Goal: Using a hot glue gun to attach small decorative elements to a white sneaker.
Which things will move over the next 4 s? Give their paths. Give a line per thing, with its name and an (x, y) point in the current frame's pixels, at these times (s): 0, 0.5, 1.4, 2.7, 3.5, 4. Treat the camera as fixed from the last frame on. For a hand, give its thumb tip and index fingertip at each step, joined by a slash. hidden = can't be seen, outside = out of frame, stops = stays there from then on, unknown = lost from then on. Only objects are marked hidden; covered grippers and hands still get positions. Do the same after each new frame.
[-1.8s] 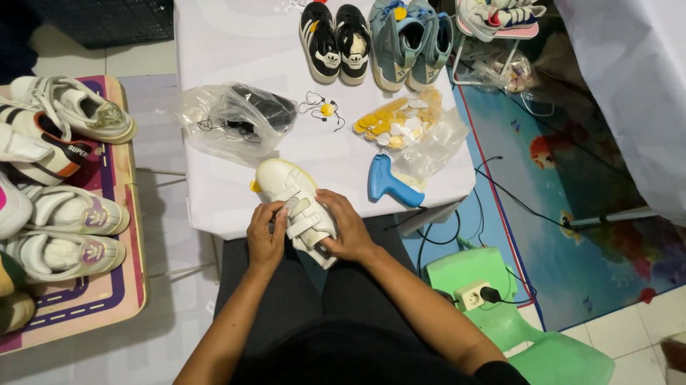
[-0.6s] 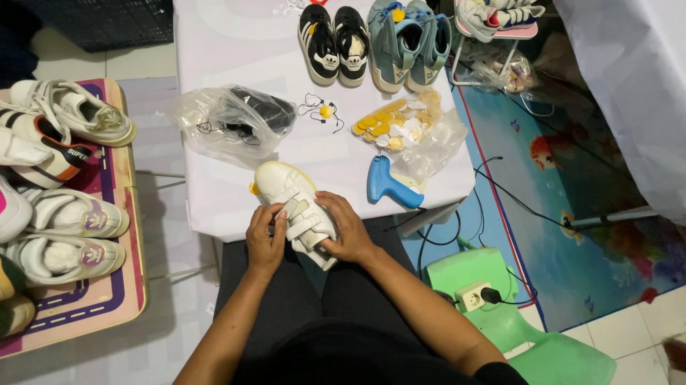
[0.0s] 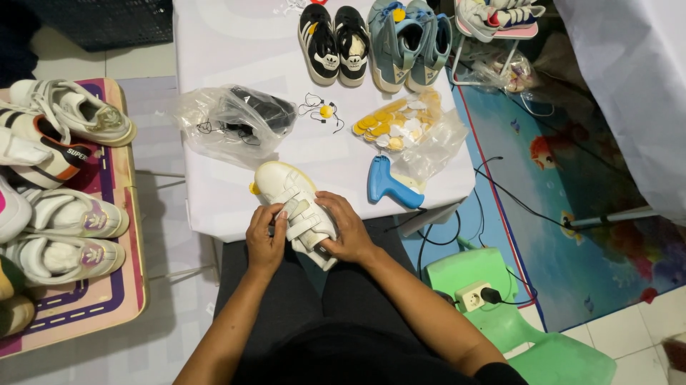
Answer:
left hand: (284, 213)/(286, 207) (303, 199)/(304, 191) (307, 198)/(308, 193) (306, 200)/(306, 198) (302, 208)/(304, 194) (303, 209)/(303, 196)
right hand: (314, 236)/(315, 202) (324, 227)/(326, 195) stops

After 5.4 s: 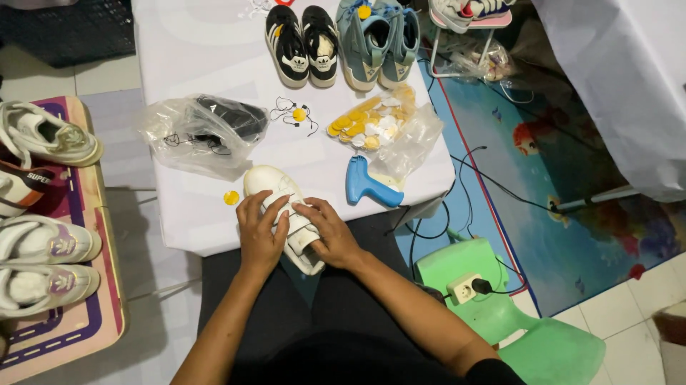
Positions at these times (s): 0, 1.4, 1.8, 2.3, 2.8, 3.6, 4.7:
white velcro-strap sneaker: (285, 218) (284, 217) (289, 219) (291, 227) (294, 224) (295, 222) (298, 235)
left hand: (285, 211)/(288, 197) (279, 210)/(273, 194) (294, 193)/(293, 184) (296, 199)/(291, 194) (286, 194)/(282, 194) (286, 206)/(287, 193) (293, 214)/(299, 213)
right hand: (304, 234)/(295, 206) (301, 231)/(297, 203) (304, 231)/(300, 200) (307, 235)/(301, 206) (312, 232)/(304, 204) (317, 232)/(306, 204) (311, 255)/(303, 204)

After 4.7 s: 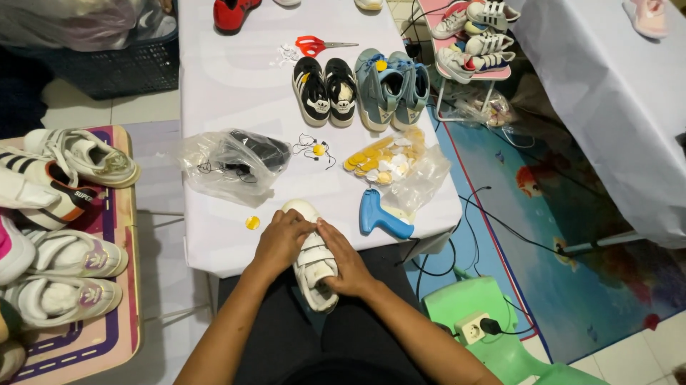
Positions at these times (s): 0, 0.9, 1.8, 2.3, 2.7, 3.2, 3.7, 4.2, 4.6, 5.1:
white velcro-strap sneaker: (311, 255) (307, 252) (305, 245) (309, 242) (310, 239) (311, 229) (309, 226) (309, 225) (313, 211) (312, 212)
left hand: (306, 234)/(313, 233) (294, 232)/(301, 227) (325, 278)/(317, 240) (307, 270)/(318, 236) (310, 267)/(309, 230) (312, 257)/(295, 221) (316, 251)/(295, 218) (285, 280)/(293, 266) (341, 293)/(340, 289) (347, 280)/(334, 285)
right hand: (323, 273)/(317, 224) (324, 266)/(318, 221) (316, 266)/(314, 220) (323, 263)/(316, 218) (317, 266)/(317, 217) (318, 255)/(328, 208) (317, 252)/(324, 209) (321, 250)/(330, 210) (331, 229)/(337, 205) (331, 229)/(336, 205)

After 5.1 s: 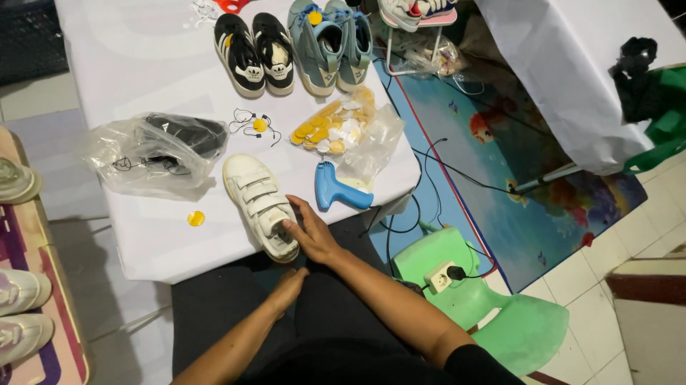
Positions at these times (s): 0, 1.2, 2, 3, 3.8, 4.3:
left hand: (312, 268)/(300, 273) (268, 282)/(277, 282) (267, 238)/(273, 213) stops

